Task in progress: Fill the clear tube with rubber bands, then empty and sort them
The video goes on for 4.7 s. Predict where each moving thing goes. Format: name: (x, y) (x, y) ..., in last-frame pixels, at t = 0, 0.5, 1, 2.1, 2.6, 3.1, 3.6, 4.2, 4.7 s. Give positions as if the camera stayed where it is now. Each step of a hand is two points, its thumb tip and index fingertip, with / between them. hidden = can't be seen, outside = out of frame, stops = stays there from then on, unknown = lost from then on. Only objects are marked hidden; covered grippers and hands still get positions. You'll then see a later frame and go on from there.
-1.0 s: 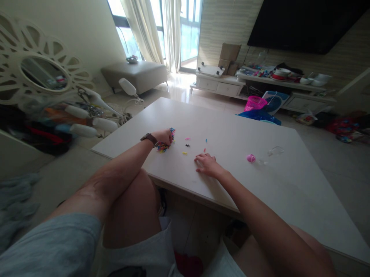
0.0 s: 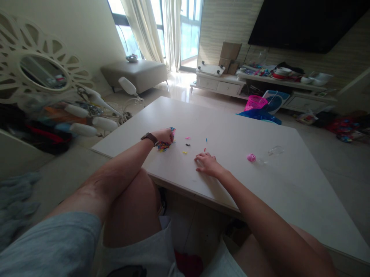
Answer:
light blue rubber band: hidden hidden hidden hidden (190, 148) (191, 148) (193, 149) (196, 148) (210, 144)
left hand: (170, 144)/(171, 143) (169, 145)/(170, 145) (169, 145)/(170, 144) (173, 143)/(173, 142) (190, 148)/(189, 146) stops
right hand: (197, 169)/(194, 162) (197, 170)/(194, 162) (197, 170)/(195, 162) (197, 170)/(194, 162) (195, 163)/(191, 151) (193, 165)/(188, 150) (194, 162)/(191, 150) (197, 159)/(193, 150) (207, 148)/(209, 142)

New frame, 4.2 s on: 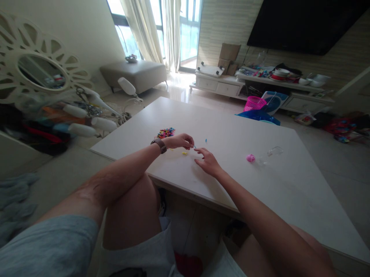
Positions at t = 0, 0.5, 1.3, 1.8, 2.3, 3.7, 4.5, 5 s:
light blue rubber band: (195, 148) (209, 145) (206, 143) (205, 142) hidden hidden hidden hidden
red rubber band: hidden hidden (193, 150) (193, 149) (196, 149) (205, 150) stops
left hand: (194, 149)/(193, 147) (192, 150)/(190, 147) (194, 153)/(193, 150) (196, 151)/(193, 149) (197, 151)/(197, 147) (186, 145)/(185, 143) (182, 155)/(187, 152) (177, 149)/(180, 146)
right hand: (196, 159)/(193, 150) (207, 149)/(208, 143) (204, 148)/(205, 142) (206, 147)/(206, 144) (194, 152)/(195, 150) (210, 152)/(209, 150) stops

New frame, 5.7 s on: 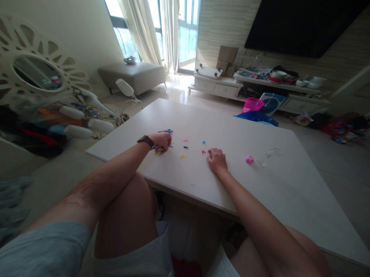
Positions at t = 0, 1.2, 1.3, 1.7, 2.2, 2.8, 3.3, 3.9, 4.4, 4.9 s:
black rubber band: hidden hidden hidden (173, 146) (186, 144) (185, 147) hidden hidden hidden hidden
left hand: (166, 151)/(167, 149) (166, 148)/(169, 149) (166, 148)/(169, 148) (168, 147)/(172, 145) (184, 145)/(186, 142) (186, 146)/(187, 145) (180, 156)/(182, 155) (168, 148)/(170, 146) (170, 144)/(171, 144) (171, 145)/(173, 143)

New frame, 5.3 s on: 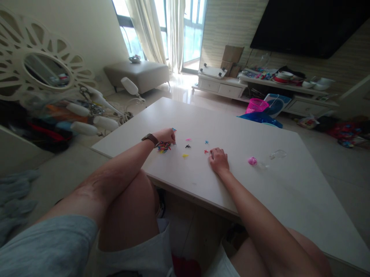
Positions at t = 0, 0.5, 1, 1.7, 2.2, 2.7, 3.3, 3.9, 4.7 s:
yellow rubber band: hidden hidden (177, 151) (185, 154) hidden hidden hidden hidden hidden
blue rubber band: hidden hidden hidden hidden hidden (184, 145) (200, 148) (203, 144) (207, 144)
left hand: (174, 144)/(173, 143) (186, 153)/(184, 153) (175, 146)/(176, 145) (183, 153)/(184, 153) (172, 148)/(174, 147) (182, 145)/(182, 145) (198, 150)/(200, 148) (200, 145)/(201, 143) (183, 132)/(183, 131)
right hand: (211, 155)/(210, 154) (211, 155)/(210, 154) (211, 155)/(210, 154) (211, 155)/(210, 154) (211, 155)/(210, 153) (211, 155)/(208, 150) (203, 160)/(201, 153) (204, 156)/(203, 147) (208, 150)/(207, 146)

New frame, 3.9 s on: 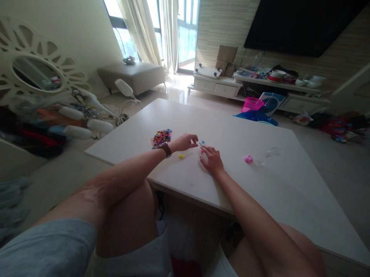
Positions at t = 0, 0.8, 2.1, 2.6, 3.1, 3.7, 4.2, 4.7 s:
left hand: (196, 146)/(197, 143) (179, 132)/(179, 132) (162, 141)/(164, 140) stops
right hand: (202, 156)/(200, 147) (204, 150)/(204, 146) stops

